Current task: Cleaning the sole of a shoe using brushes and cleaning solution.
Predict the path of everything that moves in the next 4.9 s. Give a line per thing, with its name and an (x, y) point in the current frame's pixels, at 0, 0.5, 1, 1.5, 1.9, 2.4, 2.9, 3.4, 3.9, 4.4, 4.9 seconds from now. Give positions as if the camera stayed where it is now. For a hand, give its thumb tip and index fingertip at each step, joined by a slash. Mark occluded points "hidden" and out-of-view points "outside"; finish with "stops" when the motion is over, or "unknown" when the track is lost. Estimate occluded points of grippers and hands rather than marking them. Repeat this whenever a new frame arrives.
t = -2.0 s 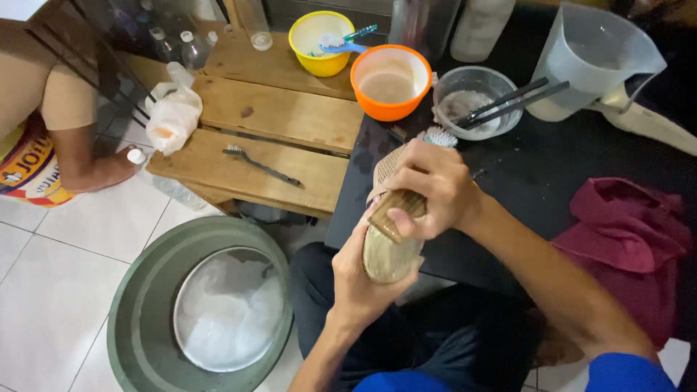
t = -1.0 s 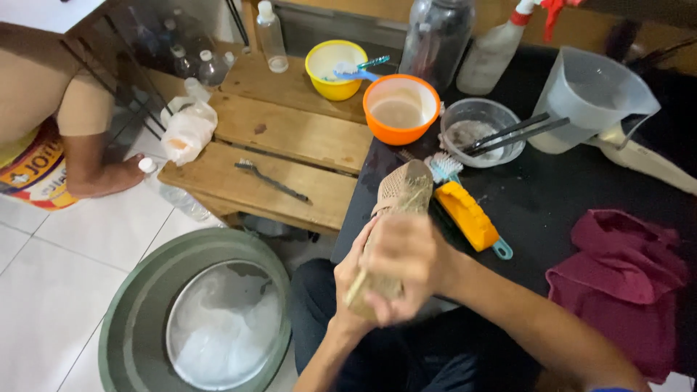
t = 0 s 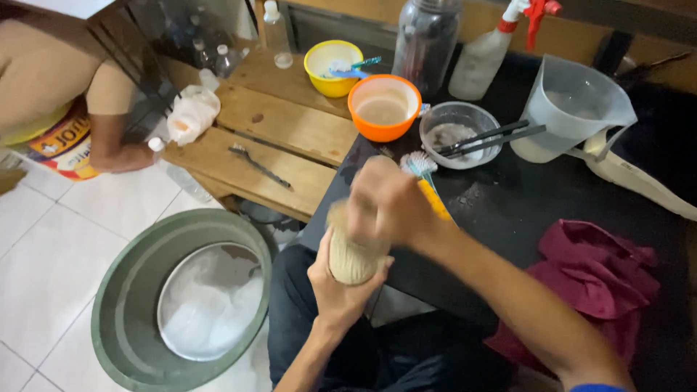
beige knit shoe: (357, 237) (363, 216) (363, 236) (349, 224) (334, 232) (345, 232) (345, 229) (345, 220) (346, 237) (342, 235) (352, 217)
wooden scrub brush: (355, 216) (355, 263) (381, 209) (381, 201) (341, 229) (352, 209) (355, 217) (331, 244) (343, 212) (341, 204) (314, 256)
left hand: (386, 266)/(336, 220) (384, 264)/(338, 231) (390, 270)/(338, 226) (374, 264)/(325, 222) (352, 268)/(316, 223) (359, 272)/(324, 216) (360, 273)/(327, 214) (353, 273)/(322, 214) (354, 270)/(326, 218) (358, 270)/(325, 213) (341, 240)/(340, 226)
right hand: (348, 212)/(361, 213) (355, 233)/(367, 228) (378, 203)/(391, 204) (375, 216)/(384, 216) (338, 224)/(347, 216) (350, 221)/(350, 207) (354, 227)/(351, 196) (334, 226)/(339, 224) (327, 219)/(338, 209) (325, 219)/(326, 202) (307, 250)/(317, 239)

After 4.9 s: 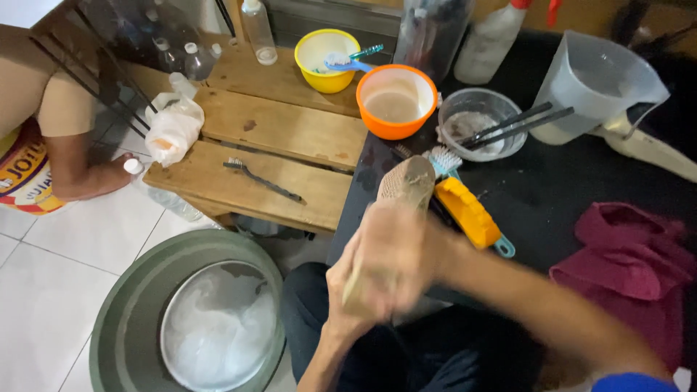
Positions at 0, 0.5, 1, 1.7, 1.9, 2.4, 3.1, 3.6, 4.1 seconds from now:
beige knit shoe: (392, 226) (382, 231) (379, 233) (375, 232) (374, 231) (374, 231) (374, 239) stops
wooden scrub brush: (370, 283) (442, 140) (490, 94) (461, 114) (461, 111) (504, 85) (387, 233) (380, 244) (372, 259)
left hand: (383, 254)/(379, 237) (399, 282)/(354, 224) (394, 283)/(347, 225) (387, 281)/(341, 224) (388, 281)/(341, 223) (389, 280)/(342, 223) (394, 284)/(346, 226) (398, 283)/(353, 224) (398, 286)/(354, 226)
right hand: (364, 278)/(367, 261) (451, 107)/(431, 126) (486, 84)/(489, 83) (463, 108)/(481, 113) (457, 104)/(479, 106) (508, 73)/(513, 74) (398, 214)/(384, 206) (394, 224)/(379, 221) (374, 239)/(361, 243)

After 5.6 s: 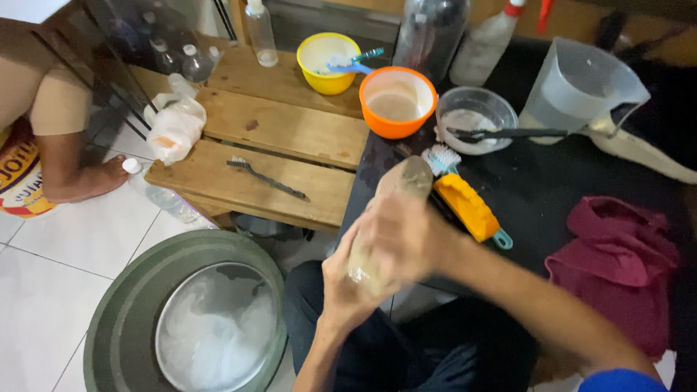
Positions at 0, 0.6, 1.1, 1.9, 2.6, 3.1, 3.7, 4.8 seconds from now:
beige knit shoe: (387, 229) (380, 241) (371, 246) (368, 251) (370, 253) (369, 252) (366, 253) (374, 247)
wooden scrub brush: (377, 261) (410, 185) (401, 166) (389, 186) (400, 182) (396, 180) (391, 199) (416, 162)
left hand: (389, 267)/(363, 216) (399, 285)/(351, 234) (391, 300)/(340, 251) (384, 302)/(337, 251) (382, 301)/(339, 249) (387, 301)/(340, 249) (384, 298)/(340, 247) (390, 302)/(343, 249)
right hand: (381, 245)/(366, 243) (413, 188)/(410, 187) (401, 181)/(403, 168) (394, 172)/(402, 171) (401, 170)/(409, 170) (402, 168)/(408, 170) (397, 180)/(403, 186) (418, 169)/(420, 171)

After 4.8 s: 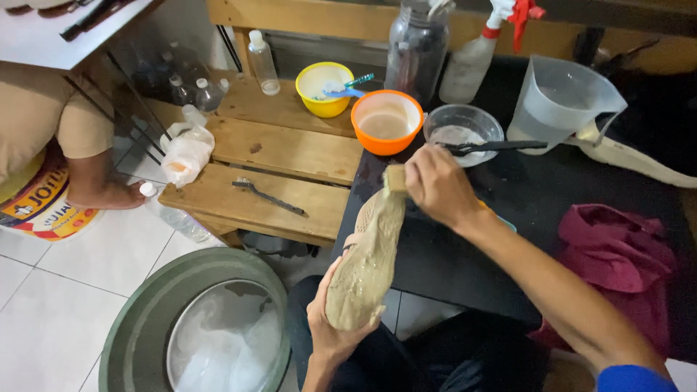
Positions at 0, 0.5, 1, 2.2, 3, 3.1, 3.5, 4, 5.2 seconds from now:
wooden scrub brush: (402, 177) (395, 178) (394, 174) (379, 230) (385, 224) (403, 189) (393, 227) (405, 193) (381, 200)
right hand: (403, 184)/(407, 186) (398, 180)/(402, 185) (394, 180)/(401, 182) (391, 203)/(397, 205) (396, 206)/(401, 207) (406, 191)/(413, 194) (394, 213)/(407, 215) (400, 189)/(415, 190) (383, 189)/(384, 193)

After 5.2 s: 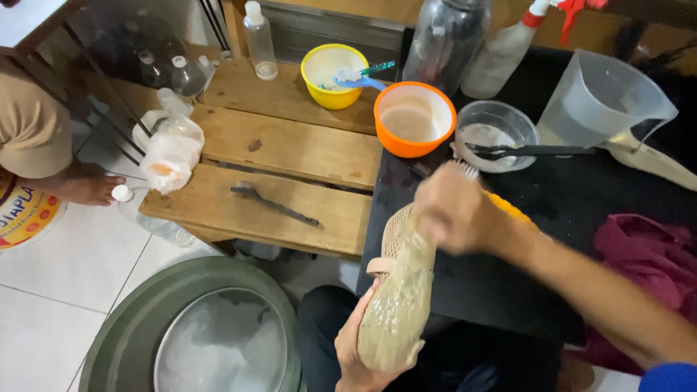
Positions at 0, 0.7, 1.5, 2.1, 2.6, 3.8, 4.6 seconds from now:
wooden scrub brush: (423, 221) (420, 206) (423, 212) (421, 225) (427, 212) (436, 214) (436, 225)
left hand: (430, 343)/(370, 290) (426, 341)/(363, 294) (428, 344)/(365, 296) (431, 344)/(368, 296) (426, 344)/(364, 297) (420, 339)/(357, 294) (417, 337)/(355, 289)
right hand: (425, 208)/(424, 211) (420, 199)/(418, 204) (417, 197)/(418, 195) (419, 211)/(418, 208) (424, 204)/(421, 202) (434, 219)/(429, 217) (438, 217)/(436, 215)

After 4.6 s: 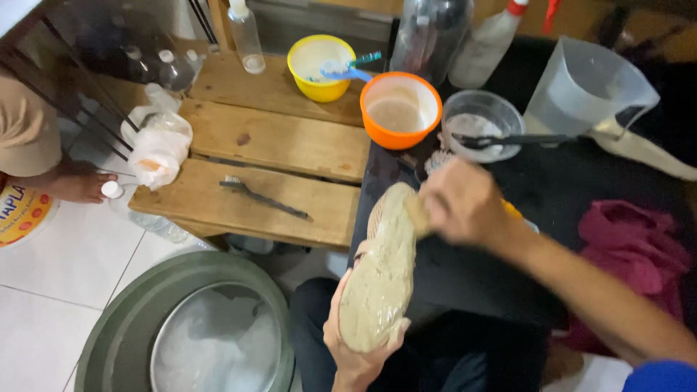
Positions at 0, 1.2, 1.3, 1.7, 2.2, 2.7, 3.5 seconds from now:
beige knit shoe: (381, 270) (374, 267) (371, 264) (376, 268) (378, 271) (376, 277) (366, 278)
wooden scrub brush: (423, 212) (427, 228) (420, 247) (412, 252) (404, 245) (465, 145) (528, 187)
left hand: (406, 322)/(346, 278) (396, 313)/(339, 268) (395, 310)/(336, 267) (402, 315)/(341, 268) (405, 318)/(347, 272) (401, 326)/(344, 278) (393, 325)/(332, 281)
right hand: (425, 205)/(423, 203) (435, 213)/(435, 207) (425, 231)/(426, 223) (417, 226)/(418, 224) (411, 211)/(415, 212) (486, 116)/(471, 133) (520, 183)/(523, 171)

